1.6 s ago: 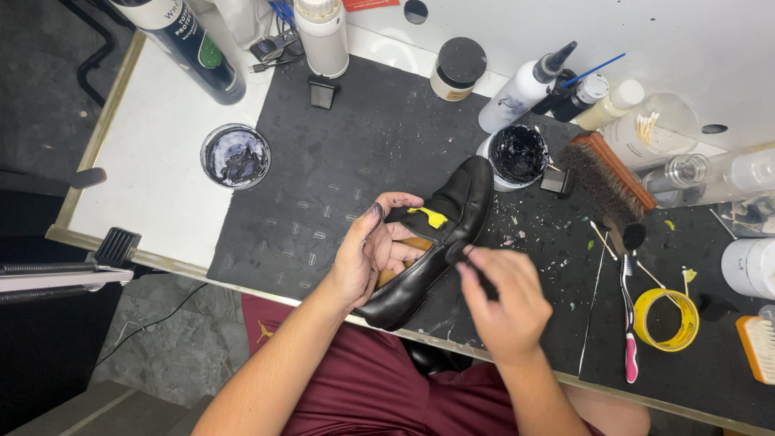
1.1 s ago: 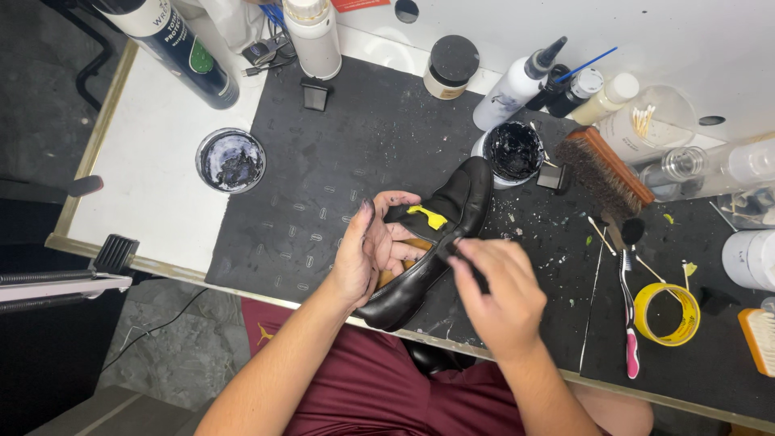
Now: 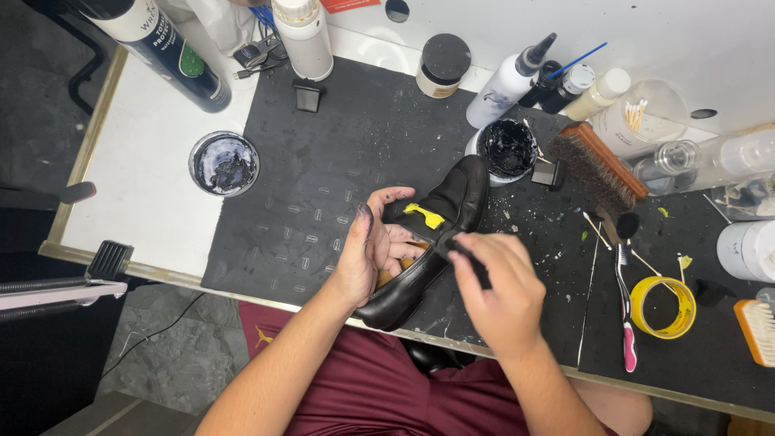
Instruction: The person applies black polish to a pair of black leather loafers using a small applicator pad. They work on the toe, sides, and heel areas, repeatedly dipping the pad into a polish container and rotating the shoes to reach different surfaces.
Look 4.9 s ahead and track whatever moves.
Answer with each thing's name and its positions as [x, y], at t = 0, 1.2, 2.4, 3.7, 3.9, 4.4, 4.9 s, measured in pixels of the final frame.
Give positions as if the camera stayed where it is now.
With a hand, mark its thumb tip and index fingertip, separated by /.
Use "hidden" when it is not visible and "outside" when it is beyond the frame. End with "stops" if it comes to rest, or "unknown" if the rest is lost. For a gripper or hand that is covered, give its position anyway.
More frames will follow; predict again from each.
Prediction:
small black polish applicator pad: [464, 253] [446, 275] [433, 270] [444, 244] [407, 302] [447, 249] [485, 250]
left hand: [357, 204]/[408, 192] [345, 214]/[406, 181] [312, 207]/[396, 179] stops
right hand: [462, 246]/[472, 231] [439, 275]/[448, 262] [443, 279]/[436, 272] [451, 272]/[445, 255] [423, 318]/[414, 303] [445, 260]/[453, 240] [488, 261]/[508, 240]

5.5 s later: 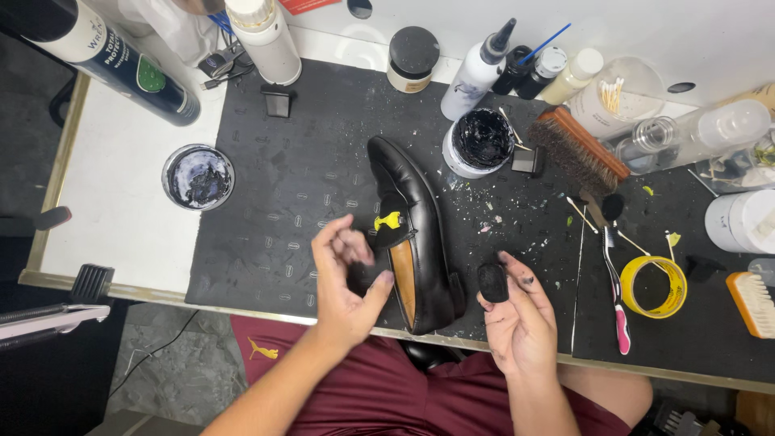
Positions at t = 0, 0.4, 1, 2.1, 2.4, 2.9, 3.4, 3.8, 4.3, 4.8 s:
black leather loafer with yellow-taped buckle: [414, 234] [419, 240] [414, 239] [402, 206] [411, 202] [412, 206] [411, 205] [399, 206] stops
small black polish applicator pad: [493, 282] [488, 256] [436, 302] [488, 159] [450, 240] [454, 254] [435, 296] [430, 298] [433, 302] [440, 289]
left hand: [394, 273]/[349, 210] [400, 265]/[397, 137] [402, 262]/[394, 138] [408, 310]/[377, 236] [417, 310]/[392, 238] [416, 314]/[403, 231] [410, 307]/[407, 231] [411, 308]/[409, 231] [416, 312]/[421, 237] [420, 318]/[435, 242]
right hand: [513, 280]/[508, 255] [490, 263]/[500, 236] [451, 304]/[439, 290] [485, 176]/[487, 149] [452, 247]/[456, 231] [451, 259]/[453, 248] [447, 296]/[447, 291] [444, 299]/[441, 295] [449, 303]/[442, 300] [458, 307]/[447, 299]

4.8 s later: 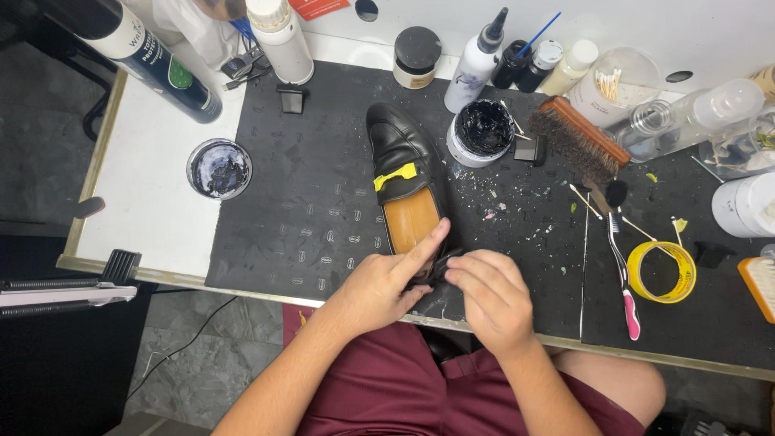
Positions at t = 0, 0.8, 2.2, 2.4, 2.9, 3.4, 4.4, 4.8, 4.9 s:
small black polish applicator pad: [447, 264] [457, 238] [458, 226] [457, 278] [446, 251] [450, 292] [453, 229] [435, 264] [436, 286]
left hand: [429, 296]/[441, 217] [394, 323]/[388, 206] [411, 324]/[399, 205] [395, 330]/[395, 206] [371, 325]/[375, 215] [368, 326]/[367, 219] [367, 324]/[363, 219] [361, 322]/[361, 220] [360, 323]/[363, 219]
right hand: [465, 282]/[453, 272] [461, 244]/[463, 232] [462, 232]/[464, 217] [470, 285]/[467, 278] [458, 253]/[457, 243] [465, 304]/[457, 291] [453, 236]/[457, 221] [448, 272]/[444, 261] [454, 298]/[444, 288]

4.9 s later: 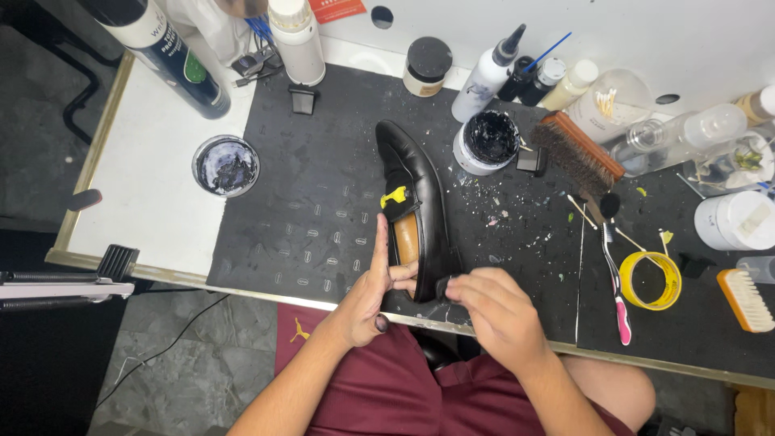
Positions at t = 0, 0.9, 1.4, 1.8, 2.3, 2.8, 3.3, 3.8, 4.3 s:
small black polish applicator pad: [446, 288] [464, 232] [430, 304] [436, 302] [456, 244] [474, 253] [440, 238] [435, 249] [441, 219]
left hand: [375, 323]/[372, 220] [367, 318]/[374, 214] [364, 313]/[375, 215] [361, 306]/[371, 215] [369, 307]/[373, 216] [366, 305]/[370, 216] [358, 310]/[366, 218] stops
right hand: [463, 300]/[454, 290] [462, 244]/[464, 223] [440, 311]/[433, 296] [443, 300]/[444, 281] [457, 251]/[458, 230] [475, 267]/[479, 242] [451, 252]/[445, 236] [436, 265]/[433, 246] [447, 232]/[450, 217]

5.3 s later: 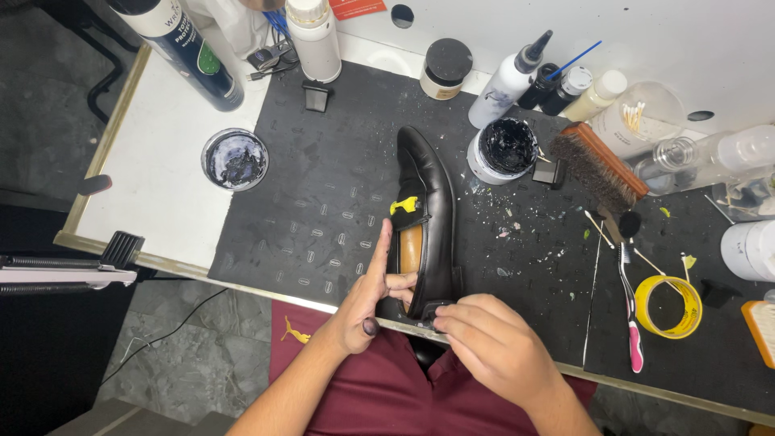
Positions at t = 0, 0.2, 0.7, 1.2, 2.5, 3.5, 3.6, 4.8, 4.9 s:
black leather loafer with yellow-taped buckle: [427, 222] [428, 220] [439, 249] [424, 244] [406, 245] [406, 243] [406, 239] [411, 251] [411, 249]
small black polish applicator pad: [436, 314] [429, 303] [535, 310] [542, 299] [506, 256] [478, 278] [465, 280] [483, 281] [477, 279]
left hand: [363, 329]/[379, 226] [372, 339]/[381, 231] [447, 399]/[421, 246] [413, 290]/[375, 178] [417, 267]/[402, 171] [419, 263]/[404, 171] [419, 263]/[405, 171] [428, 246]/[458, 204] [423, 238]/[455, 199]
right hand: [446, 333]/[442, 317] [439, 326]/[436, 310] [539, 321]/[548, 305] [551, 308]/[563, 291] [498, 268]/[510, 260] [465, 284]/[475, 277] [463, 283]/[473, 275] [486, 285]/[491, 277] [486, 287]/[489, 280]

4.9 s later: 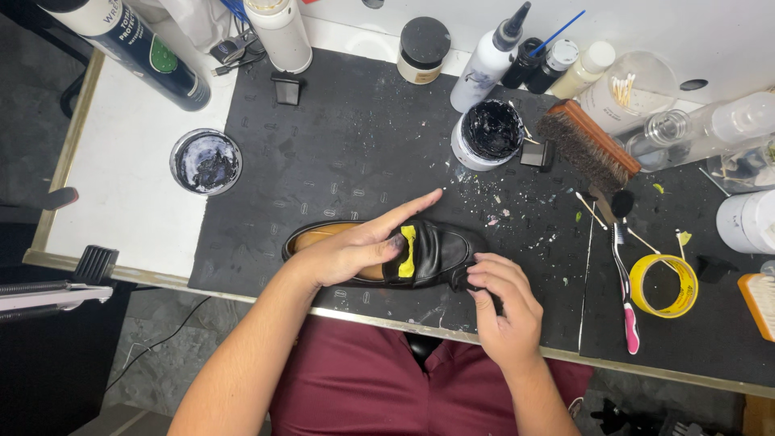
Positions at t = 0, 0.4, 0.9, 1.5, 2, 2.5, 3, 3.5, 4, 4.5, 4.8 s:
small black polish applicator pad: [463, 279] [447, 287] [451, 296] [484, 273] [495, 258] [495, 259] [480, 268] [535, 273] [548, 177] [504, 121] [505, 121]
left hand: [399, 246]/[436, 197] [391, 237]/[430, 192] [389, 223]/[420, 191] [378, 202]/[413, 183] [376, 193]/[410, 182] [374, 190]/[407, 180] [373, 197]/[394, 185] [442, 351]/[398, 219] [446, 356]/[471, 290] [433, 331]/[448, 278] [430, 325]/[435, 289]
right hand: [472, 286]/[474, 279] [457, 301]/[449, 292] [459, 306]/[460, 296] [473, 274]/[486, 266] [486, 261]/[499, 252] [484, 262]/[497, 252] [468, 272]/[482, 264] [550, 276]/[552, 265] [549, 184]/[562, 163] [500, 127]/[502, 107] [502, 126]/[506, 107]

